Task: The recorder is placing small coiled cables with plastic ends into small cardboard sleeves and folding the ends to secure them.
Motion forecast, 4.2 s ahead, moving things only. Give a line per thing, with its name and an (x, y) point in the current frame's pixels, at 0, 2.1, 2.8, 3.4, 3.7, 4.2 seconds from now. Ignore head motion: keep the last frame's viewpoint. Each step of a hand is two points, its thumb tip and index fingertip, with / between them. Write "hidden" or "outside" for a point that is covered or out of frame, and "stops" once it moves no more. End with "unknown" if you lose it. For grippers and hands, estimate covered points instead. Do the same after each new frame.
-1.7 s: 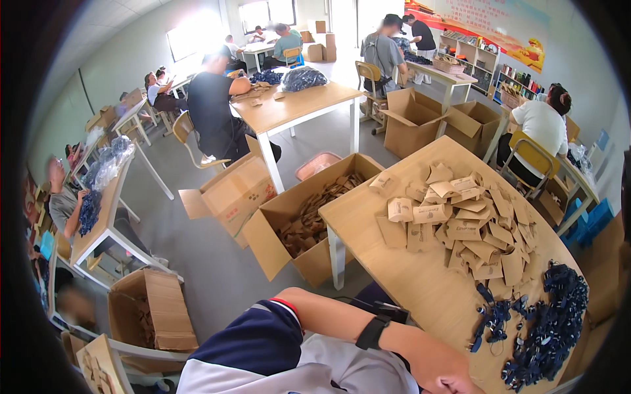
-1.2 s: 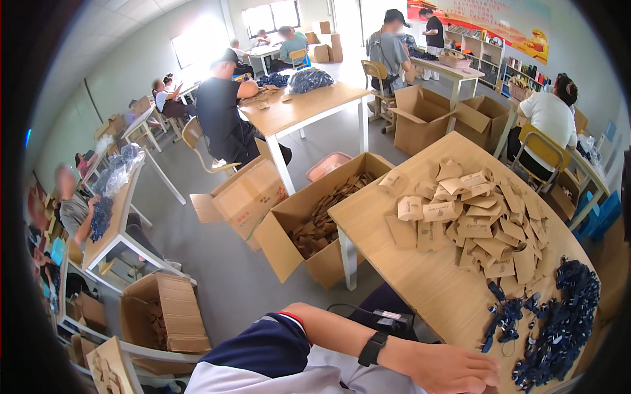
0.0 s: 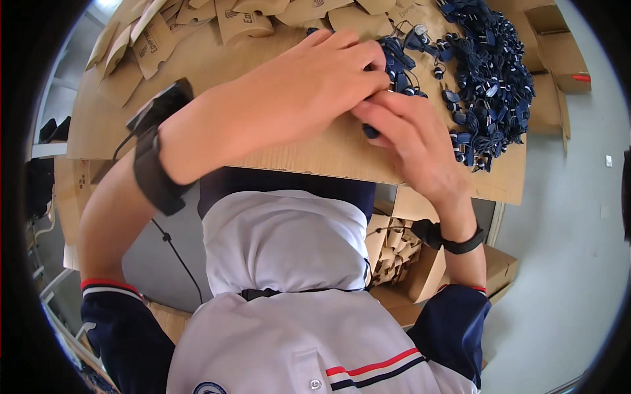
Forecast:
coiled navy earphone cable: (373, 128) hidden hidden hidden (409, 333) (352, 133)
brown cardboard sleeve: hidden (113, 80) (330, 130) (337, 163) (319, 188) (324, 161)
left hand: (341, 95)/(375, 88) (116, 108)/(116, 77) (368, 147)/(369, 111) (396, 194)/(380, 159) (405, 235)/(401, 165) (391, 196)/(383, 143)

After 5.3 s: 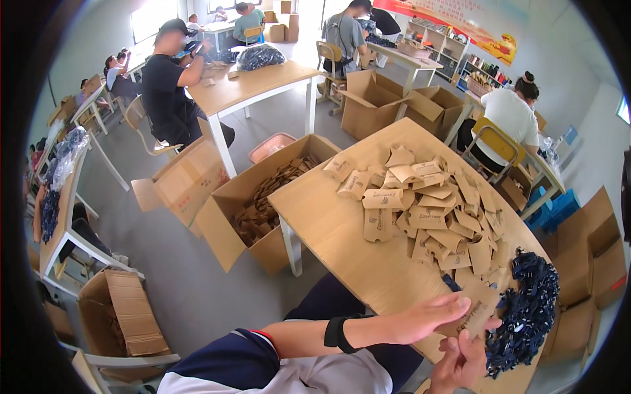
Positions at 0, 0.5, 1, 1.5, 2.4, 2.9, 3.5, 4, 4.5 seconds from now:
brown cardboard sleeve: (471, 310) (494, 319) (469, 339) (464, 344) (443, 369) (445, 353) (446, 337) (466, 325) hidden
left hand: (469, 303)/(482, 301) (475, 349)/(496, 337) (461, 350)/(470, 331) (450, 351)/(462, 328) (449, 360)/(460, 331) (450, 345)/(462, 344) (447, 335)/(475, 306) (464, 313)/(467, 313) (443, 346)/(456, 338)
right hand: (452, 338)/(463, 326) (479, 360)/(479, 355) (449, 352)/(445, 320) (452, 354)/(439, 344) (420, 354)/(439, 337) (458, 339)/(475, 313) (468, 334)/(464, 331) (469, 322)/(478, 312) (442, 356)/(457, 333)

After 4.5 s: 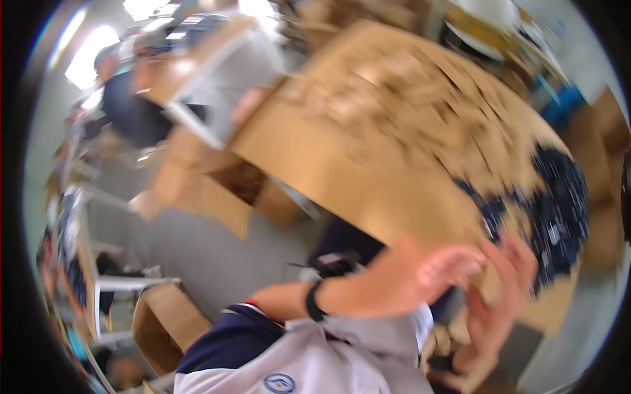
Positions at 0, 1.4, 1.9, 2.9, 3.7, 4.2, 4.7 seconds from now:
brown cardboard sleeve: hidden (494, 275) (540, 320) hidden hidden hidden hidden
coiled navy earphone cable: (468, 187) (468, 187) (468, 187) (499, 186) (482, 259) (487, 246) (499, 215)
left hand: (466, 269)/(480, 257) (483, 272)/(495, 264) (511, 331)/(533, 306) (492, 195)/(504, 172) (498, 218)/(476, 224) (483, 248)/(477, 236) (446, 214)/(451, 207)
right hand: (469, 280)/(482, 249) (487, 288)/(503, 274) (534, 347)/(536, 342) (495, 219)/(511, 199) (538, 281)/(542, 261) (478, 262)/(502, 229) (498, 215)/(503, 199)

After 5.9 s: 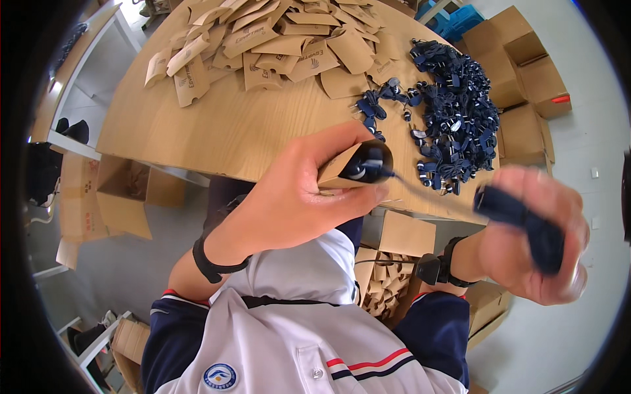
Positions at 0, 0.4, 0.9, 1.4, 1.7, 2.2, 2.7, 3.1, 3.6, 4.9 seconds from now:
coiled navy earphone cable: (523, 222) (387, 182) (327, 157) hidden hidden hidden hidden hidden hidden hidden
brown cardboard sleeve: (347, 168) (334, 185) (321, 172) (326, 137) (373, 120) (337, 96) (361, 161) (353, 189) (359, 199) (372, 179)
left hand: (380, 189)/(372, 165) (383, 214)/(383, 179) (350, 194)/(348, 176) (328, 140)/(353, 142) (340, 93)/(379, 108) (324, 150)/(324, 112) (300, 143)/(310, 129) (307, 211)/(317, 184) (316, 211)/(316, 180) (340, 178)/(364, 164)
right hand: (526, 256)/(570, 196) (416, 191)/(414, 166) (346, 174)/(339, 153) (368, 174)/(389, 134) (345, 166)/(366, 131) (374, 162)/(378, 135) (367, 155)/(315, 145) (325, 217)/(301, 219) (317, 229)/(308, 198) (371, 168)/(369, 137)

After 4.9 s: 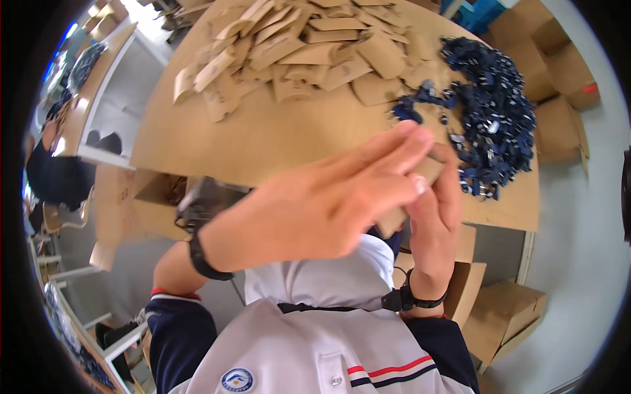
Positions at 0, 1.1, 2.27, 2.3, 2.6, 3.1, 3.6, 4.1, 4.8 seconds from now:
brown cardboard sleeve: (409, 192) (420, 137) (424, 270) (427, 268) (521, 273) hidden hidden hidden hidden
coiled navy earphone cable: (409, 143) (409, 143) (409, 143) (409, 143) (409, 143) (409, 143) (399, 118) (516, 65) (462, 84)
left hand: (376, 192)/(400, 178) (383, 158)/(388, 132) (408, 278)/(443, 244) (412, 278)/(440, 246) (400, 215)/(419, 151) (331, 148)/(346, 130) (294, 145)/(315, 137) (426, 115)/(435, 85) (447, 74)/(451, 60)
right hand: (408, 182)/(405, 149) (397, 180)/(421, 161) (439, 287)/(397, 269) (436, 287)/(393, 263) (519, 263)/(532, 258) (481, 177)/(485, 171) (413, 120)/(393, 101) (536, 62)/(532, 48) (479, 82)/(469, 62)

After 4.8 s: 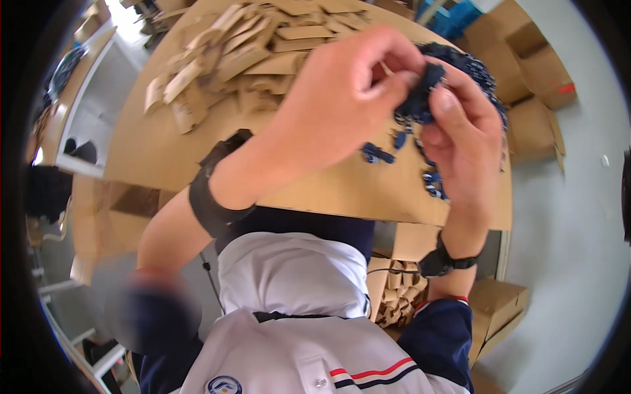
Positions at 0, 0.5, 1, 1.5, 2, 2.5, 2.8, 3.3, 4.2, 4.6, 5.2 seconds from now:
coiled navy earphone cable: (422, 91) (321, 114) (408, 47) (533, 46) (539, 105) (236, 46) (245, 190) (268, 175) hidden hidden hidden
brown cardboard sleeve: (156, 93) (156, 93) (161, 94) (273, 162) (333, 213) (342, 226) (322, 203) (302, 186) (306, 158) (380, 136) (360, 147)
left hand: (408, 80)/(413, 67) (330, 125)/(332, 108) (154, 102)/(148, 91) (286, 174)/(287, 145) (359, 239)/(365, 215) (366, 249)/(369, 227) (355, 223)/(360, 198) (335, 203)/(341, 187) (318, 151)/(352, 151) (345, 126)/(385, 116) (363, 194)/(365, 164)
right hand: (440, 88)/(433, 68) (397, 104)/(394, 79) (445, 52)/(460, 1) unknown

